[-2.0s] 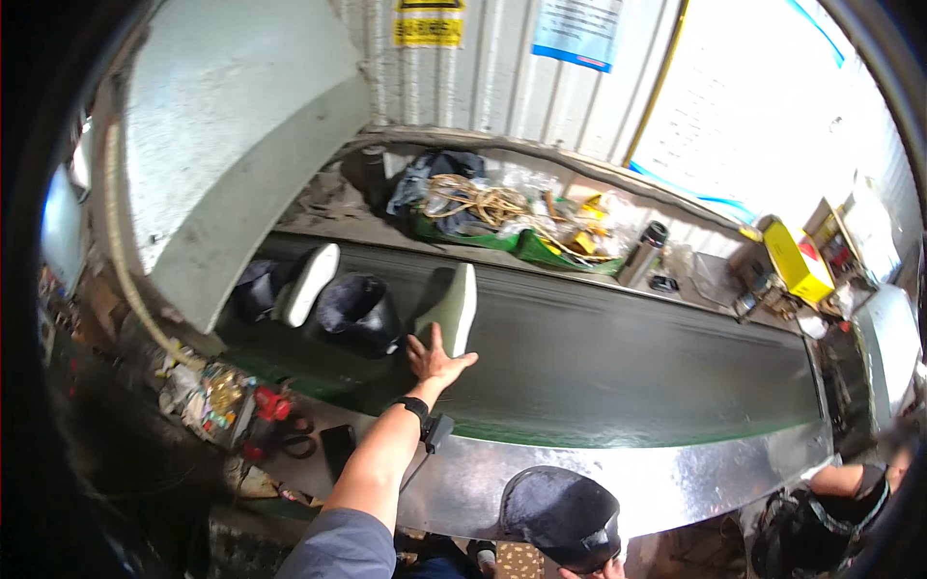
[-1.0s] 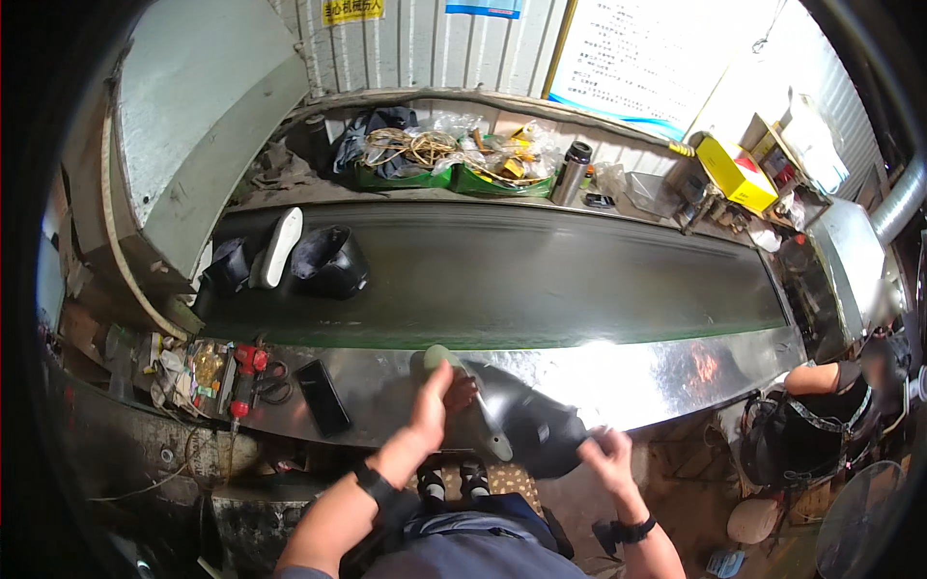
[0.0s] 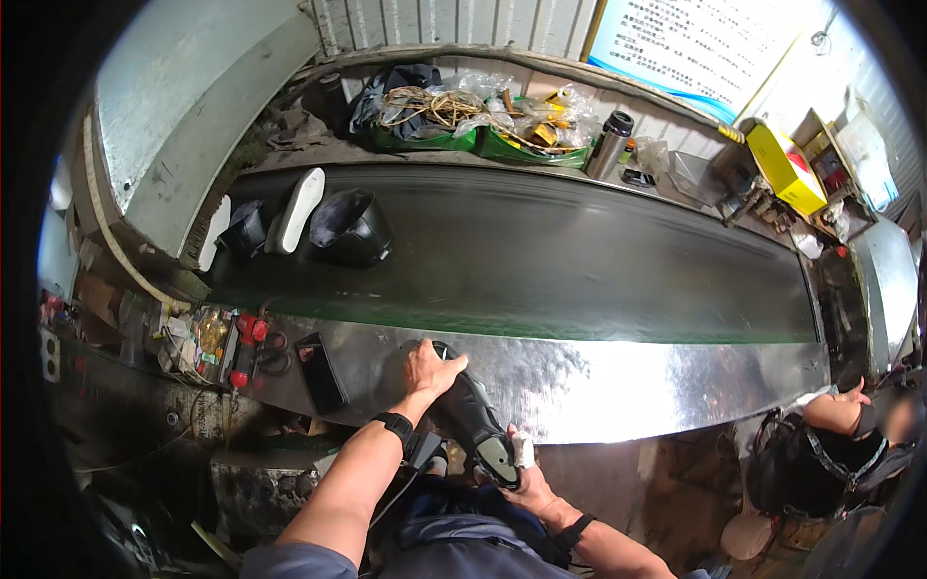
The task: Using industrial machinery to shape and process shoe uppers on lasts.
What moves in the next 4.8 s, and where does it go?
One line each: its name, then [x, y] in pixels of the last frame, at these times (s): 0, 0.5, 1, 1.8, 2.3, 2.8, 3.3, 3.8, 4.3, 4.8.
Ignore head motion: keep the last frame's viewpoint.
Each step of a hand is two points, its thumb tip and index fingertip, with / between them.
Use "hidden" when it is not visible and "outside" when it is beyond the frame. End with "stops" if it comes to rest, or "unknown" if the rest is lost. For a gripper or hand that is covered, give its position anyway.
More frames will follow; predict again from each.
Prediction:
black leather shoe on a green last: hidden [164, 577] [164, 577] hidden hidden hidden outside outside outside [695, 271]
black leather shoe upper: [469, 410] [415, 471] outside hidden hidden hidden outside stops
green shoe last: [495, 455] [463, 530] outside hidden hidden outside stops
left hand: [463, 360]/[430, 346] [419, 371]/[402, 373] [200, 512]/[212, 508] outside outside outside outside unknown
right hand: [488, 482]/[509, 431] [479, 439]/[487, 408] [302, 525]/[303, 515] outside/[205, 576] [196, 565]/[199, 560] [191, 546]/[200, 537] [201, 528]/[207, 510] outside outside/[285, 536] [648, 294]/[643, 291]

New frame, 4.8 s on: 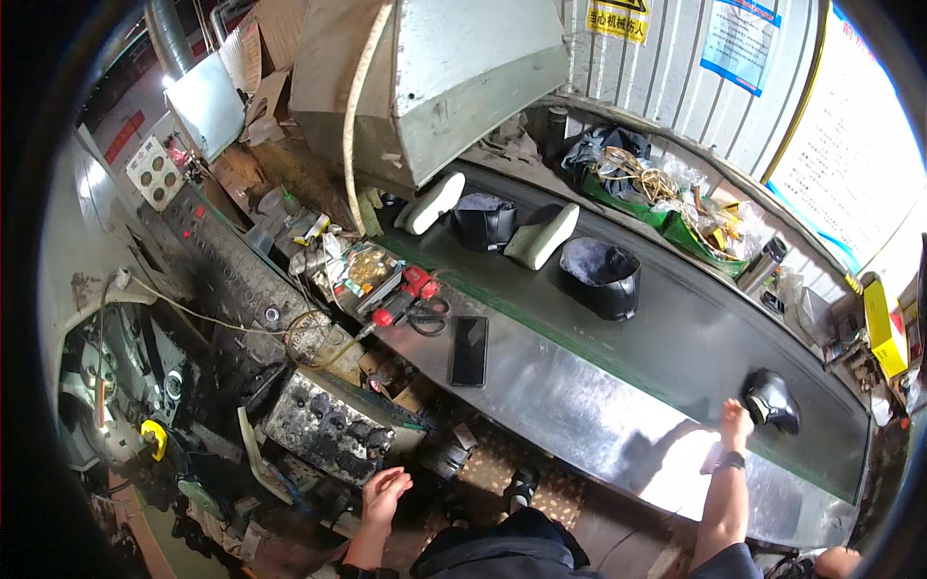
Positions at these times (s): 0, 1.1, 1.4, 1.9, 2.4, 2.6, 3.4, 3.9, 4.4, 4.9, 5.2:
black leather shoe upper: [154, 468] [154, 468] [154, 468] [154, 468] [154, 468] [154, 468] [154, 468] [154, 468] [154, 468] [169, 457] hidden
black leather shoe upper: [601, 278] [630, 420] [634, 474] [646, 418] [581, 420] [572, 403] [565, 433] [489, 453] [240, 502] [217, 491] [188, 477]
green shoe last: [543, 236] [547, 243] [554, 255] [571, 362] [576, 420] [576, 453] [575, 491] [539, 523] [346, 549] [321, 548] [273, 513]
left hand: [406, 475]/[405, 469] [549, 291]/[541, 267] [541, 286]/[535, 251] [545, 413]/[562, 405] [580, 349]/[579, 360] [568, 343]/[560, 349] [560, 386]/[538, 383] [443, 396]/[431, 395] [197, 487]/[193, 472] [223, 499]/[180, 478] [199, 509]/[206, 498]
right hand: [740, 399]/[737, 396] [650, 447]/[670, 437] [650, 540]/[644, 531] [671, 480]/[658, 473] [572, 503]/[585, 479] [552, 475]/[587, 450] [560, 507]/[585, 468] [519, 439]/[528, 421] [278, 485]/[275, 474] [240, 480]/[241, 462] [214, 467]/[219, 461]

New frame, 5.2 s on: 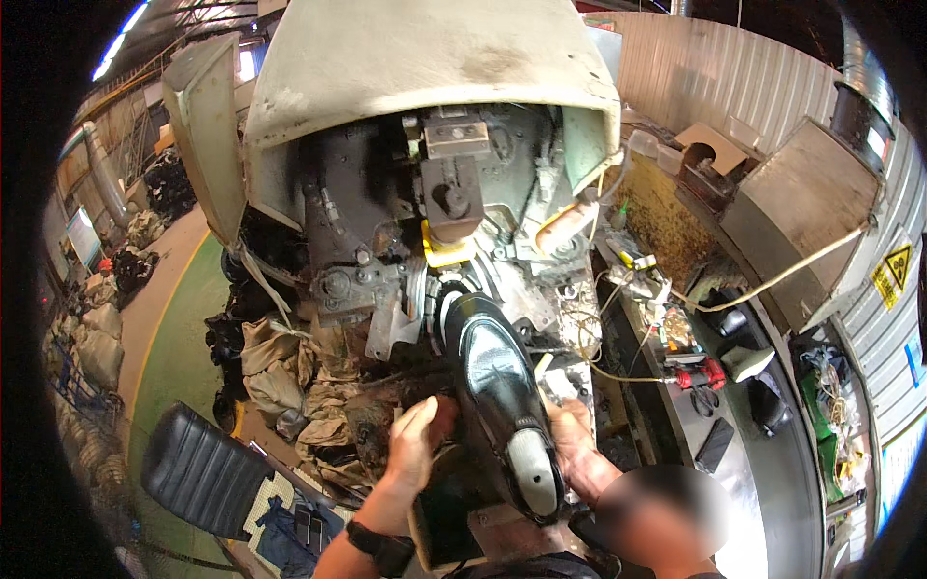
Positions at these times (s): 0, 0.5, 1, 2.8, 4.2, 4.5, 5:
black leather shoe upper: [495, 379] [461, 334] [464, 336] [483, 335] stops
green shoe last: [532, 469] [485, 429] [492, 440] [491, 417] stops
black leather shoe upper: [768, 405] [768, 405] [768, 405] [768, 405] [768, 405] [795, 446] [780, 545]
green shoe last: [747, 362] [747, 362] [747, 362] [747, 362] [747, 362] [747, 362] [772, 405]
left hand: [433, 404]/[440, 396] [437, 376]/[457, 370] [438, 383]/[444, 389] [328, 508]/[313, 473] [626, 500]/[616, 497] [655, 488]/[648, 483] [746, 432]/[747, 398]
right hand: [538, 394]/[541, 392] [503, 363]/[508, 354] [502, 353]/[501, 348] [573, 471]/[573, 445] [767, 490]/[760, 497] [782, 472]/[778, 481] outside

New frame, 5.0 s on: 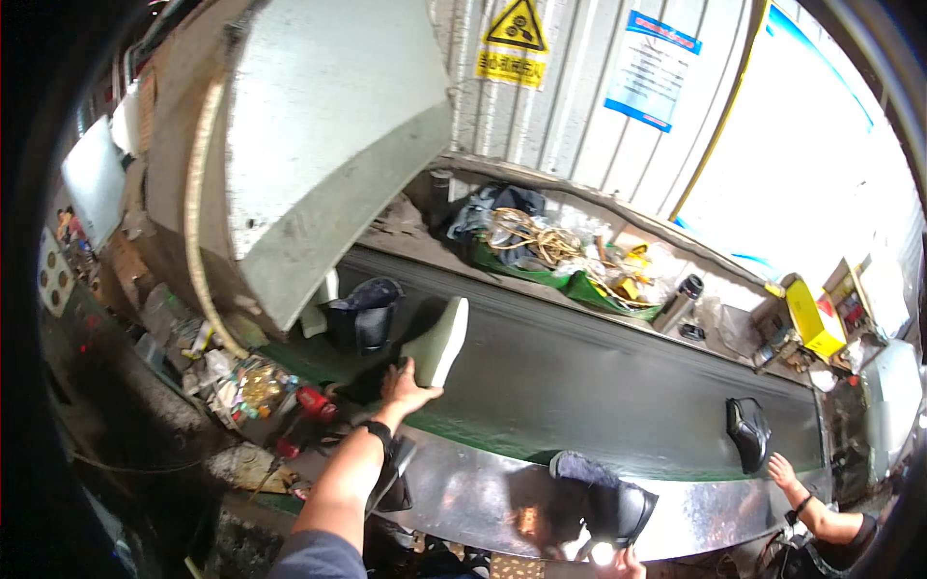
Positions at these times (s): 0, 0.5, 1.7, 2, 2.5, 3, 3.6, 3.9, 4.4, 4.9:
black leather shoe upper: [604, 499] [589, 523] [506, 517] [508, 521] [479, 570] outside hidden hidden outside outside
green shoe last: [436, 345] [465, 401] [537, 559] [537, 566] outside outside hidden hidden outside outside
left hand: [439, 395]/[408, 356] [439, 440]/[461, 407] [466, 458]/[459, 468] [503, 480]/[465, 467] [456, 514]/[441, 510] outside unknown
right hand: [631, 553]/[620, 549] [630, 557]/[610, 549] outside/[557, 535] outside/[545, 543] [511, 566]/[511, 542] outside unknown

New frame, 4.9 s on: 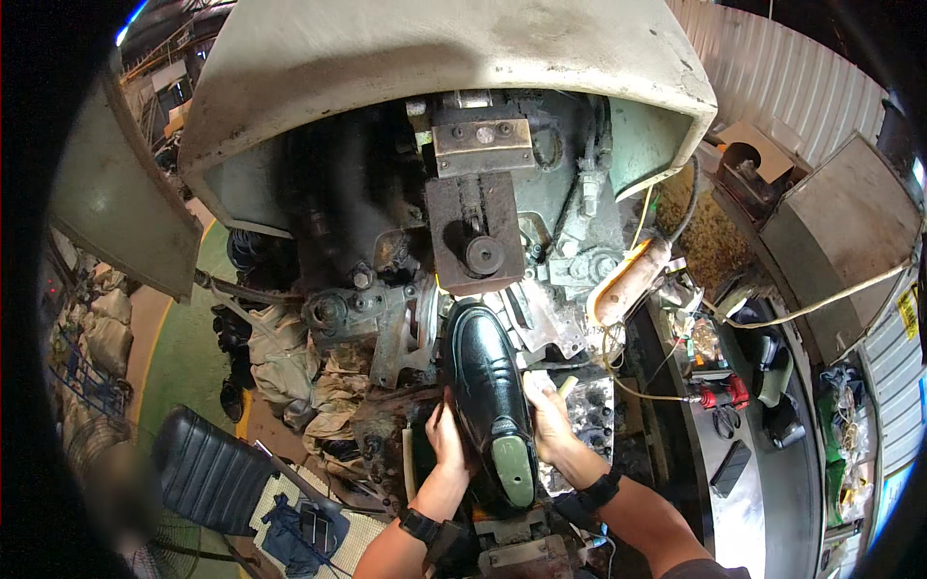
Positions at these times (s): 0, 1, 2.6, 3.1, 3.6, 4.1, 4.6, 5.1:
black leather shoe upper: hidden [449, 538] outside hidden hidden hidden hidden hidden
black leather shoe upper: [782, 424] [782, 424] [782, 424] [782, 424] [780, 532] [784, 539] [774, 569] [743, 548]
green shoe last: [772, 384] [772, 384] [772, 384] [772, 384] [772, 384] [790, 418] [791, 522] [755, 576]
left hand: [442, 390]/[461, 393] [465, 543]/[457, 505] [687, 540]/[695, 523] [751, 496]/[758, 490] [810, 494]/[804, 486] [761, 446]/[771, 415] [733, 567]/[746, 572] [762, 506]/[754, 505]
right hand: [529, 376]/[526, 372] [638, 453]/[640, 449] outside [736, 550]/[725, 555] outside outside outside outside

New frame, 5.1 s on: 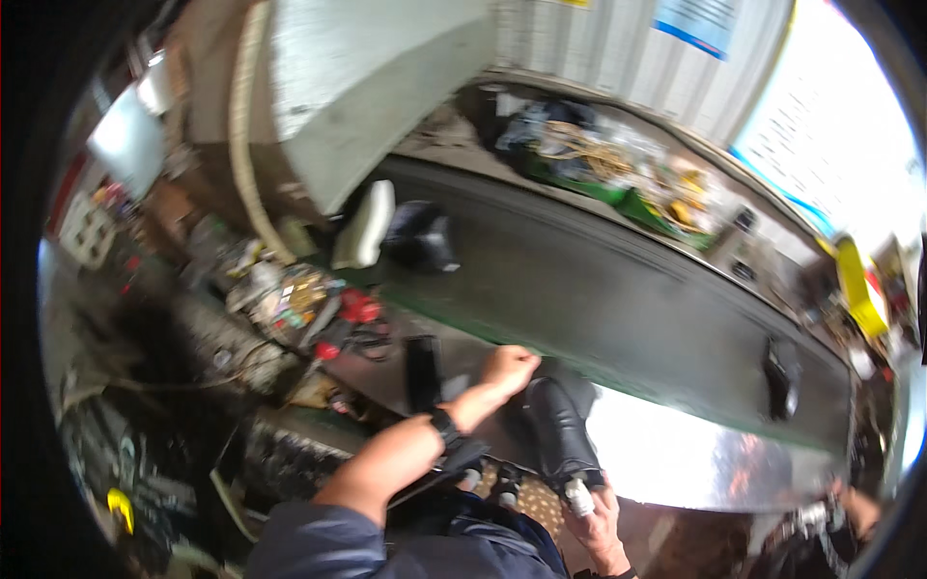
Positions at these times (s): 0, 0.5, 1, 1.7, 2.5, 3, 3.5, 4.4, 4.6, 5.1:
black leather shoe upper: hidden hidden hidden [150, 535] [166, 522] hidden hidden hidden hidden hidden
green shoe last: hidden hidden hidden [189, 554] [212, 542] hidden hidden hidden hidden hidden
black leather shoe upper: [559, 424] [556, 443] [549, 437] [367, 487] [240, 531] [197, 528] [194, 516] [208, 515] stops
green shoe last: [574, 485] [589, 492] [581, 489] outside outside outside [220, 567] [249, 568] [258, 560] [258, 560]
left hand: [539, 359]/[532, 362] [520, 379]/[515, 389] [540, 387]/[510, 381] [254, 479]/[272, 470] [217, 543]/[183, 525] [193, 563]/[194, 545] [194, 551]/[194, 540] [207, 544]/[209, 535] outside/[226, 578] outside
right hand: [566, 506]/[571, 487] [577, 508]/[609, 461] [571, 508]/[587, 460] [379, 480]/[380, 468] [234, 543]/[228, 529] [205, 527]/[205, 521] [205, 514]/[201, 509] [207, 505]/[207, 499] [223, 476]/[231, 471] [323, 417]/[327, 416]

